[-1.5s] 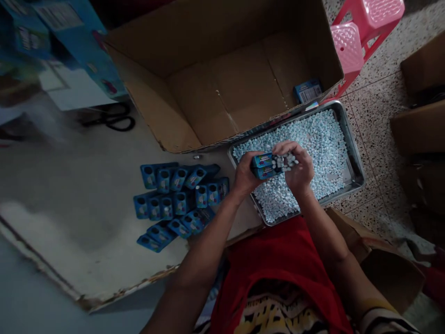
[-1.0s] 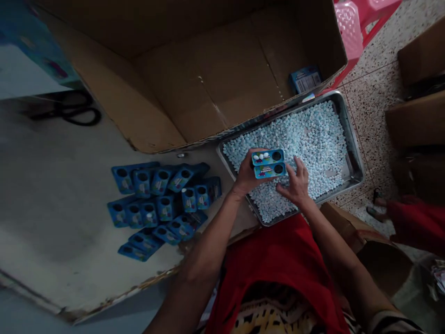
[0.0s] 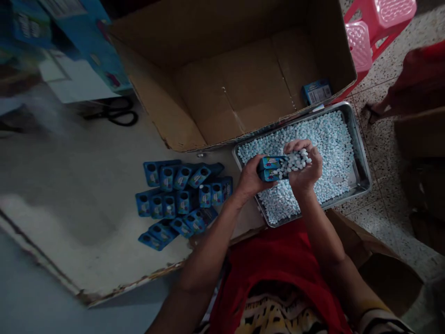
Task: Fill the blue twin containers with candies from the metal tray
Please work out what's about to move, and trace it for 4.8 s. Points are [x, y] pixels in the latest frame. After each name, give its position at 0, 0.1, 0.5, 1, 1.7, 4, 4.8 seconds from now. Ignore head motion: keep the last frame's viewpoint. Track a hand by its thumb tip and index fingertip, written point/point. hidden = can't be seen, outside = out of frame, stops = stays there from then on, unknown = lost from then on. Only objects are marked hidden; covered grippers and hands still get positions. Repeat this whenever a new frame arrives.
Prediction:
pair of blue candy containers: [273, 168] [273, 169] [260, 165] [257, 173] [271, 175] [208, 223] [208, 223]
single blue candy container: [317, 93] [317, 93] [317, 93] [317, 93] [317, 93] [312, 62] [255, 192]
left hand: [276, 182]/[267, 160] [275, 183]/[266, 161] [271, 174]/[260, 154] [264, 181]/[252, 162] [279, 191]/[268, 168] [226, 231]/[211, 223] [259, 198]/[244, 184]
right hand: [313, 146]/[297, 155] [310, 147]/[295, 158] [308, 164]/[291, 157] [286, 159]/[290, 153] [306, 143]/[294, 162] [300, 63]/[306, 53] [341, 182]/[336, 180]

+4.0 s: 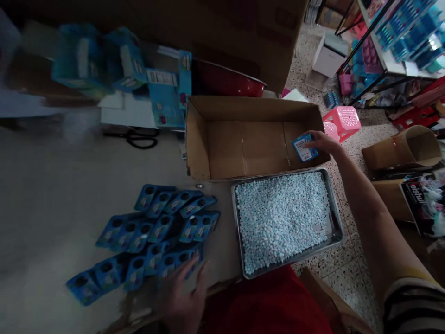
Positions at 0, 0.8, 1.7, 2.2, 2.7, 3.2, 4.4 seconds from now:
single blue candy container: [305, 148] [247, 229] [282, 206] [279, 216] [279, 216] [279, 214] [260, 213]
left hand: [211, 272]/[200, 259] [253, 236]/[240, 221] [287, 208]/[285, 202] [282, 221]/[284, 211] [281, 223]/[283, 213] [282, 220]/[283, 211] [263, 219]/[262, 211]
right hand: [299, 148]/[302, 143] [320, 228]/[316, 226] [310, 204]/[307, 211] [320, 203]/[316, 209] [322, 208]/[313, 215] [322, 205]/[310, 213] [296, 197]/[293, 201]

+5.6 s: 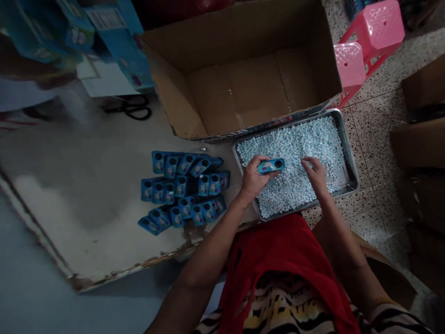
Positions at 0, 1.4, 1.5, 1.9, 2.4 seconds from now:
single blue candy container: [271, 166] [256, 174] [254, 173] [259, 174] [264, 173]
left hand: [275, 173]/[269, 162] [264, 178]/[257, 169] stops
right hand: [299, 160]/[299, 161] [309, 146]/[304, 155] [311, 148]/[308, 153] [299, 144]/[294, 158] [301, 138]/[293, 155]

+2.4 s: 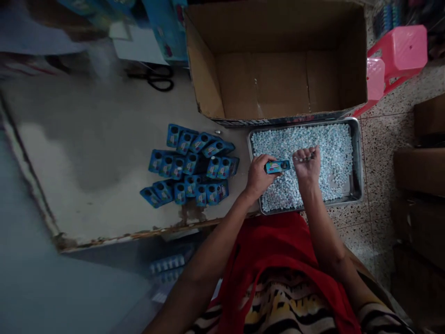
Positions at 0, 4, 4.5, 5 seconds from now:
deep brown carton of blue containers: hidden outside outside [378, 327]
right hand: [323, 139]/[310, 155] [324, 319]/[323, 312] outside/[331, 331] [338, 294]/[339, 291]

